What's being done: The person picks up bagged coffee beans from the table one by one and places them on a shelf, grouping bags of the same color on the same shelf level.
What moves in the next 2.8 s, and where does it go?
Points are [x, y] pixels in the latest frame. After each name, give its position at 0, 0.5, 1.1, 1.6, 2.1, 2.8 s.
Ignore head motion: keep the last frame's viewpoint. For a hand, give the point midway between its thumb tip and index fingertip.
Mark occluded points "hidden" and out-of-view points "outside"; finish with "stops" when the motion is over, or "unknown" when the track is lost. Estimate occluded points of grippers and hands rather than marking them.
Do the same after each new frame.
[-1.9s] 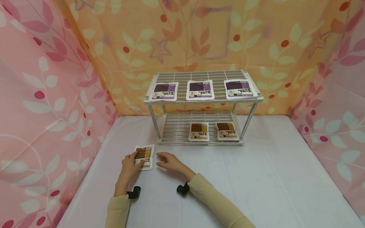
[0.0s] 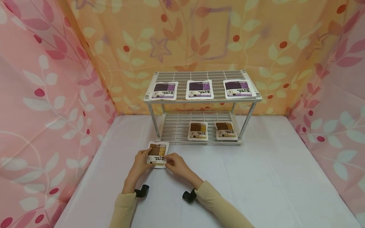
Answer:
brown and yellow coffee bag: [157, 155] [164, 151] [170, 145] [173, 138] [174, 133] [174, 129]
left hand: [151, 157] [157, 154] [164, 149] [169, 144] [173, 139] [175, 133]
right hand: [163, 162] [170, 158] [176, 154] [178, 149] [178, 144] [177, 137]

